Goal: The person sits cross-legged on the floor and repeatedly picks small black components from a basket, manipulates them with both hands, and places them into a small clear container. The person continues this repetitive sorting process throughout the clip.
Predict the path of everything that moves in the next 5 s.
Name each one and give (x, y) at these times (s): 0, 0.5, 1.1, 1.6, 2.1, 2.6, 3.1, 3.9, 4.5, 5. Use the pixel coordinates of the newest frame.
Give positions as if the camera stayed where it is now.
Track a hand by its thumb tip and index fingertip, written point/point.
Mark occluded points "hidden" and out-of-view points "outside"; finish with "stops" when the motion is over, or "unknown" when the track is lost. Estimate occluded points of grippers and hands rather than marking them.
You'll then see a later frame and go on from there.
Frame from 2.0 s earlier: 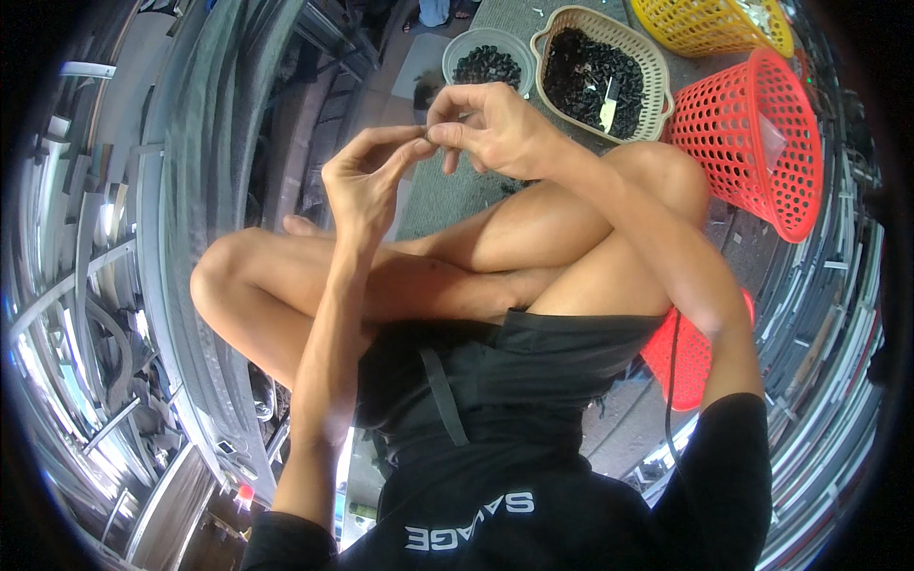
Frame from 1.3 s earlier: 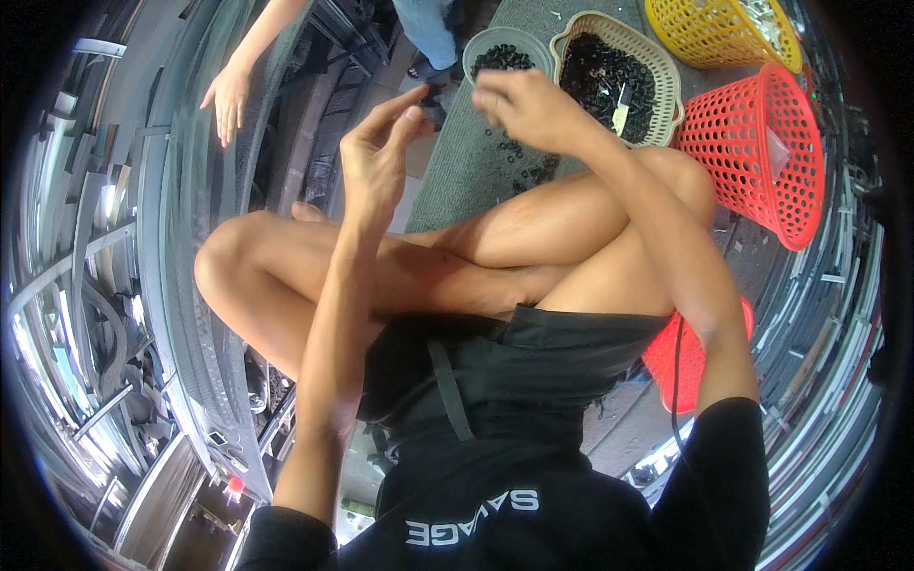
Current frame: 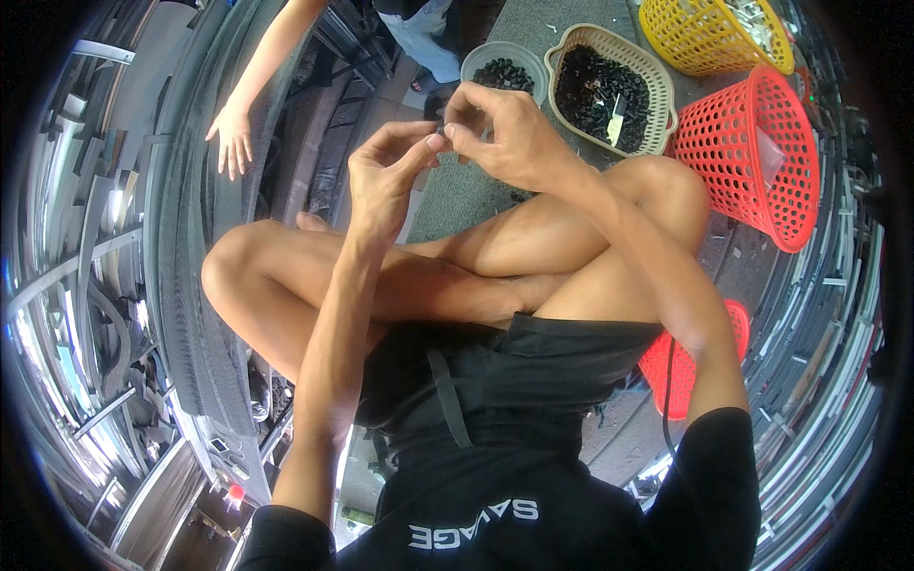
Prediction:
small black component: (441, 131) (441, 133) (448, 140) (436, 135) (518, 90) hidden hidden hidden hidden hidden
left hand: (437, 140)/(434, 130) (440, 134)/(434, 133) (444, 145)/(439, 132) (434, 135)/(443, 133) (482, 170)/(485, 157) (496, 157)/(496, 147) (490, 158)/(489, 156) (473, 118)/(477, 130) (477, 112)/(479, 117) (477, 118)/(470, 117)
right hand: (451, 127)/(457, 124) (446, 134)/(447, 134) (455, 143)/(465, 134) (448, 143)/(452, 127) (518, 102)/(519, 93) (538, 148)/(536, 150) (522, 142)/(523, 144) (491, 126)/(496, 134) (488, 114)/(494, 118) (480, 114)/(482, 108)

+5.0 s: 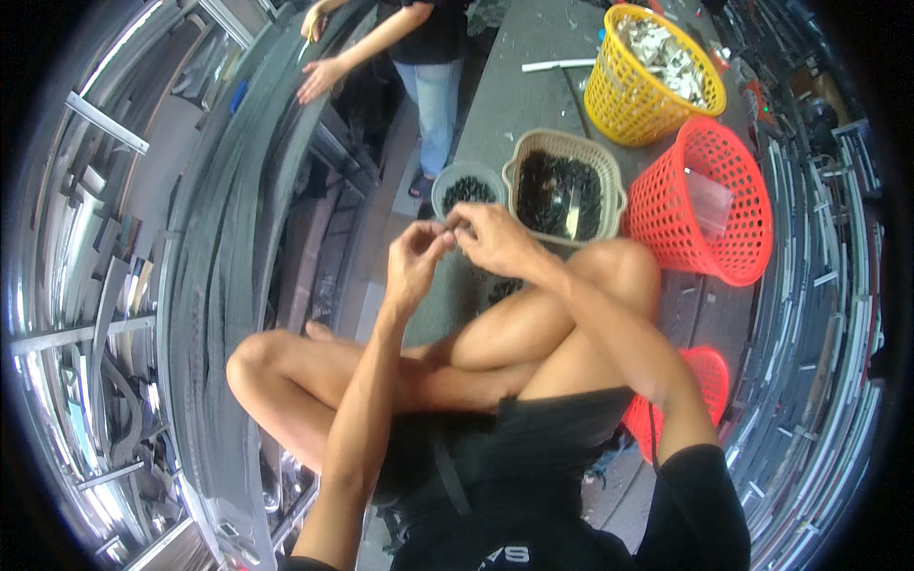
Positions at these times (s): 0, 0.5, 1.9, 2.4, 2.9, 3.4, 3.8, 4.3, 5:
small black component: (448, 227) (445, 230) (424, 227) (422, 230) (433, 214) (440, 219) (418, 228) (435, 223) (432, 221)
left hand: (451, 235)/(446, 233) (444, 238)/(437, 236) (414, 229)/(413, 231) (416, 230)/(411, 233) (423, 223)/(428, 211) (435, 226)/(433, 219) (413, 229)/(409, 225) (431, 225)/(434, 218) (427, 225)/(428, 219)
right hand: (453, 232)/(455, 225) (450, 228)/(450, 235) (432, 229)/(436, 228) (431, 234)/(432, 231) (439, 209)/(437, 203) (444, 209)/(449, 208) (490, 256)/(482, 244) (482, 253)/(474, 253) (446, 244)/(454, 242)

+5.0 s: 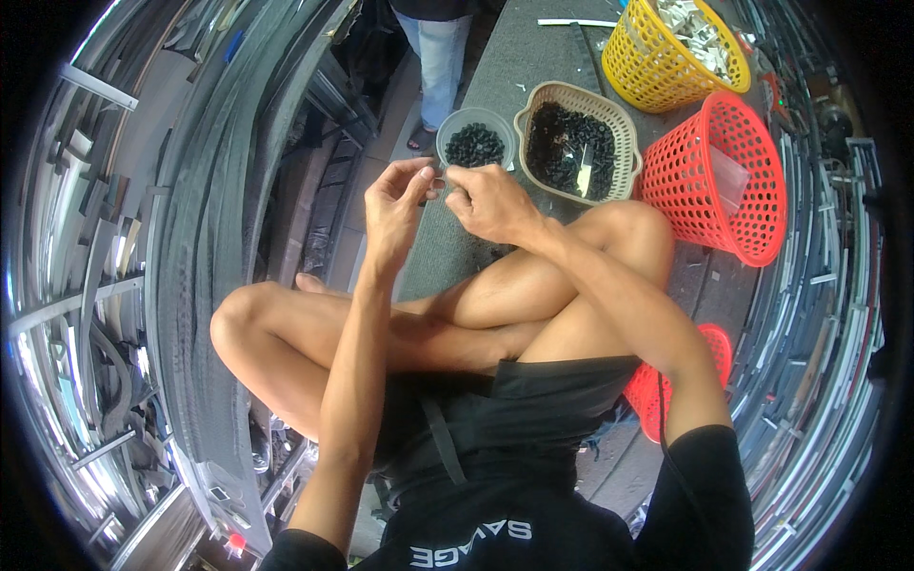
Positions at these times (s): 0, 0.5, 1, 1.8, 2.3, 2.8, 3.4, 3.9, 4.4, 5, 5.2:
small black component: hidden hidden hidden hidden hidden (471, 187) (433, 160) (428, 167) (441, 163) (440, 169) (445, 170)
left hand: (430, 171)/(432, 165) (437, 174)/(432, 168) (439, 176)/(435, 172) (448, 169)/(441, 160) (459, 202)/(455, 191) (467, 197)/(462, 183) (435, 165)/(436, 161) (421, 169)/(422, 166) (439, 167)/(442, 164) (438, 177)/(437, 173) (441, 178)/(439, 169)
right hand: (450, 192)/(458, 190) (445, 166)/(447, 160) (444, 172)/(446, 170) (493, 206)/(501, 210) (499, 210)/(497, 209) (472, 188)/(475, 195) (484, 202)/(483, 197) (448, 200)/(446, 192) (446, 166)/(446, 162) (447, 173)/(455, 171) (450, 168)/(457, 167)

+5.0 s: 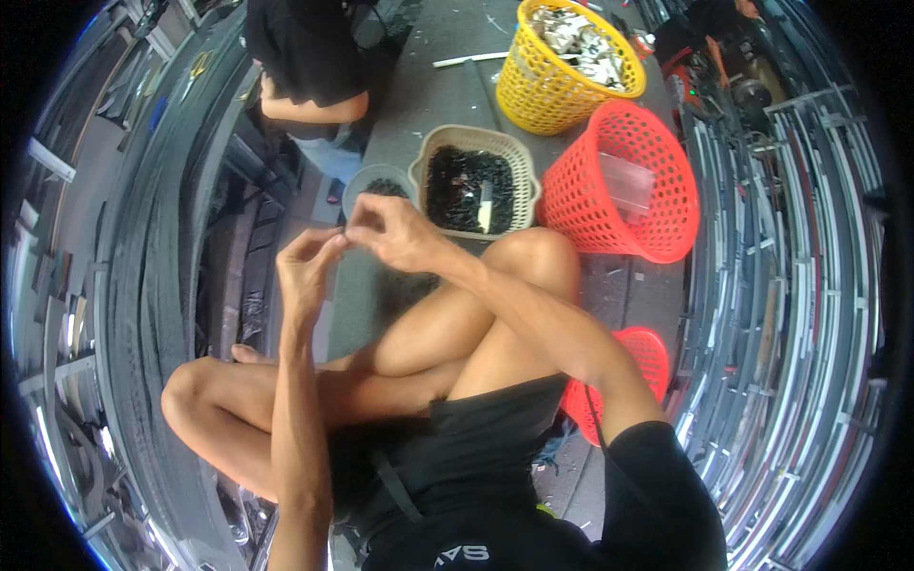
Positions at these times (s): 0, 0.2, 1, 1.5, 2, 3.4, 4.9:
small black component: (344, 230) (350, 230) (339, 223) (338, 224) (347, 224) (346, 210) (369, 243)
left hand: (344, 238)/(344, 233) (347, 238)/(345, 229) (331, 226)/(338, 219) (329, 227)/(332, 219) (341, 230)/(343, 223) (349, 215)/(343, 212) (369, 249)/(371, 249)
right hand: (350, 233)/(358, 230) (353, 228)/(360, 225) (391, 273)/(396, 271) (354, 245)/(358, 234) (351, 225)/(356, 221) (402, 263)/(400, 259) (377, 251)/(380, 244)

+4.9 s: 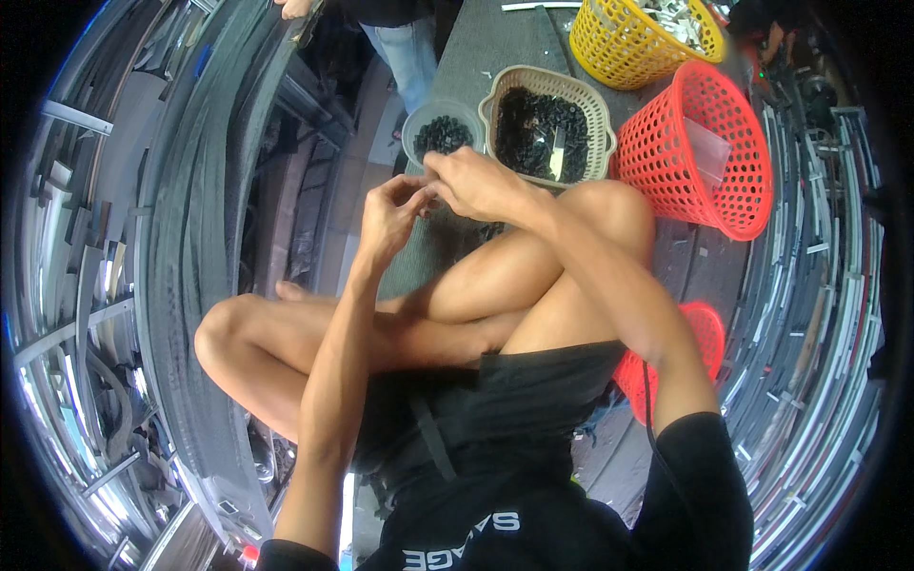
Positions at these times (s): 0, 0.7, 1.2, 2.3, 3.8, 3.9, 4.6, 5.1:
small black component: (431, 181) (417, 171) (415, 168) (377, 164) (407, 165) (408, 167) (413, 160) (447, 128)
left hand: (431, 187)/(432, 188) (414, 177)/(416, 175) (411, 176)/(411, 168) (372, 164)/(372, 160) (406, 173)/(405, 170) (409, 174)/(408, 170) (411, 168)/(406, 158) (446, 137)/(442, 126)
right hand: (439, 190)/(443, 183) (421, 166)/(427, 166) (420, 166)/(426, 159) (452, 222)/(449, 217) (413, 165)/(416, 161) (411, 169)/(414, 165) (417, 160)/(427, 158) (478, 207)/(478, 206)

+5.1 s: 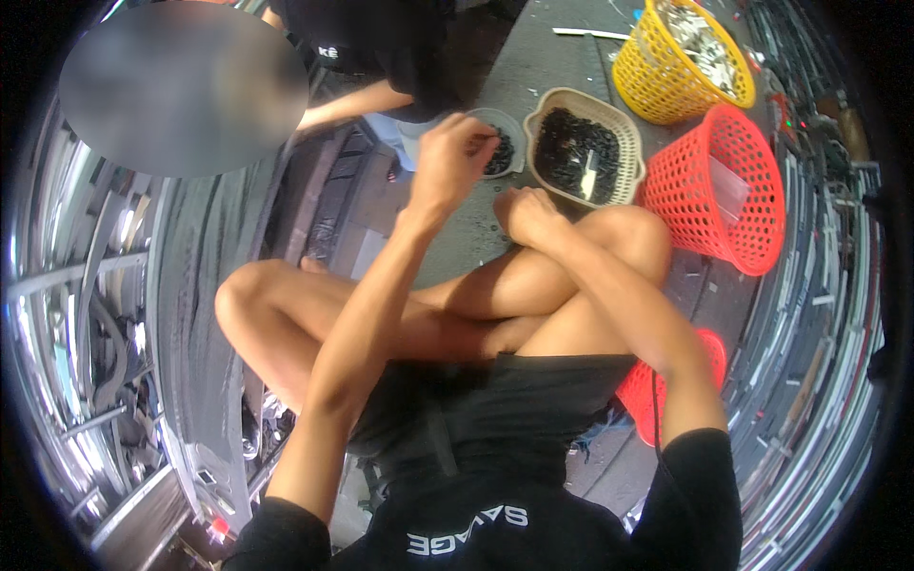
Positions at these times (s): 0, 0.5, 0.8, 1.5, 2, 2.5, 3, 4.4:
small black component: hidden hidden hidden (524, 234) (556, 274) (571, 305) (552, 333) (446, 352)
left hand: (493, 144)/(490, 133) (457, 226)/(455, 217) (503, 230)/(500, 219) (517, 242)/(508, 232) (545, 288)/(536, 267) (551, 313)/(552, 296) (527, 341)/(541, 323) (439, 365)/(435, 344)
right hand: (509, 216)/(509, 214) (531, 208)/(528, 204) (596, 203)/(601, 193) (626, 267)/(630, 262) (569, 289)/(571, 276) (577, 306)/(572, 299) (560, 331)/(555, 322) (499, 199)/(514, 194)

